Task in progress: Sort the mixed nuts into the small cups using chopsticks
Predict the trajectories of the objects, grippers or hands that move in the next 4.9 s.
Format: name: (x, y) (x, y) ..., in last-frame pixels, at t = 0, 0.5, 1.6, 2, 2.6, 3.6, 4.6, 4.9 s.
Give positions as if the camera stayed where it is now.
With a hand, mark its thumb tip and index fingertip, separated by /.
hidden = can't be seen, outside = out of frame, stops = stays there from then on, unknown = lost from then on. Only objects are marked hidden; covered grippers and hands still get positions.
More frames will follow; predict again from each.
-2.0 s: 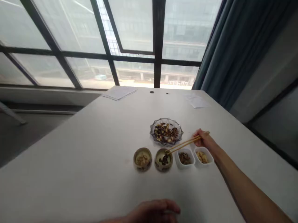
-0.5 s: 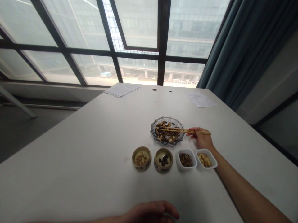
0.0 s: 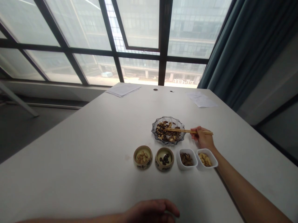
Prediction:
pair of wooden chopsticks: (189, 131) (191, 130) (189, 143) (193, 130) (190, 131) hidden (190, 143) (192, 141)
right hand: (197, 126)/(191, 130) (202, 125)/(196, 130) (199, 130)/(197, 136) (205, 124)/(197, 129) (196, 127)/(193, 130) unknown

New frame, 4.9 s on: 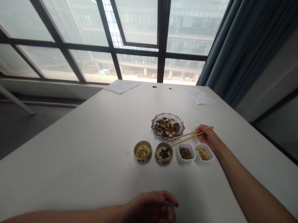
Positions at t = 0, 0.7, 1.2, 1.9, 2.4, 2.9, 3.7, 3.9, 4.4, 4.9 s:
pair of wooden chopsticks: (191, 136) (189, 128) (187, 128) (187, 129) (186, 129) (187, 136) (191, 134) (191, 129) (190, 127) (189, 127)
right hand: (199, 126)/(198, 130) (198, 122)/(194, 125) (194, 122)/(191, 126) (195, 122)/(191, 126) (195, 121)/(191, 126) (198, 124)/(194, 130) (200, 122)/(198, 128) (203, 120)/(200, 126) (200, 120)/(195, 125) (194, 122)/(192, 125)

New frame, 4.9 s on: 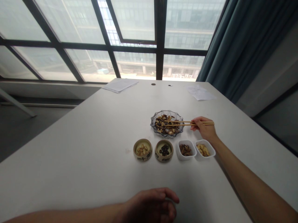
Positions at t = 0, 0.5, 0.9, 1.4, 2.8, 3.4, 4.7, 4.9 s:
pair of wooden chopsticks: (189, 123) (187, 124) (193, 121) (220, 133) (202, 117) (205, 116) (191, 122) (192, 121)
left hand: (165, 197)/(176, 200) (165, 198)/(176, 201) (165, 198)/(176, 200) (166, 197)/(176, 200) outside/(209, 199) (207, 157)/(207, 134) outside/(214, 220) outside/(213, 220)
right hand: (194, 118)/(192, 121) (194, 119)/(191, 122) (202, 113)/(197, 119) (232, 119)/(228, 123) (218, 111)/(213, 118) (221, 111)/(215, 118) (194, 112)/(190, 120) (194, 111)/(190, 119)

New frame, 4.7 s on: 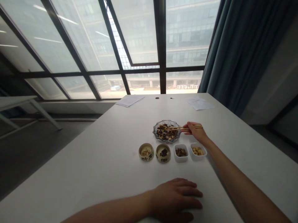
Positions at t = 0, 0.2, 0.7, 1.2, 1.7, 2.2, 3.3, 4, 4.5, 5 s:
pair of wooden chopsticks: (185, 128) (186, 128) (189, 125) (187, 126) (228, 128) (231, 120) (178, 128) (179, 130) (199, 122) (209, 135)
left hand: outside/(202, 210) outside/(202, 210) (193, 222)/(202, 210) (193, 222)/(202, 210) (193, 222)/(202, 210) (193, 222)/(203, 210) (187, 220)/(196, 214) (188, 219)/(195, 212) stops
right hand: (186, 120)/(185, 127) (187, 120)/(185, 126) (191, 118)/(189, 124) (186, 119)/(186, 124) (222, 117)/(221, 123) (221, 110)/(222, 116) (174, 125)/(175, 131) (175, 125)/(176, 131) (192, 112)/(193, 120) (197, 125)/(201, 136)

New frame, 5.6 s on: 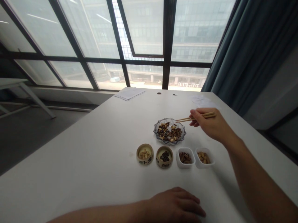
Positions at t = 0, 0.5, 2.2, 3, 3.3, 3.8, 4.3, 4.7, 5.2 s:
pair of wooden chopsticks: (196, 118) (195, 123) (228, 142) (194, 123) (193, 123) (218, 122) (230, 144) (229, 135) (193, 124)
left hand: outside outside outside outside outside outside outside outside outside/(205, 222)
right hand: (189, 110)/(190, 119) (189, 117)/(191, 126) (216, 134)/(222, 149) (186, 117)/(189, 126) (186, 116)/(188, 124) (205, 111)/(205, 122) (208, 136)/(216, 153) (208, 127)/(211, 141) (185, 116)/(187, 125)

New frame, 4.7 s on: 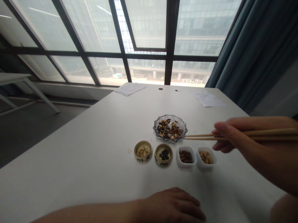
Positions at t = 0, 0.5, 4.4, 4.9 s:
pair of wooden chopsticks: (240, 136) (196, 122) (237, 141) (209, 120)
right hand: (214, 125)/(216, 142) (187, 112)/(189, 123) (210, 130)/(217, 147) (197, 111)/(197, 122)

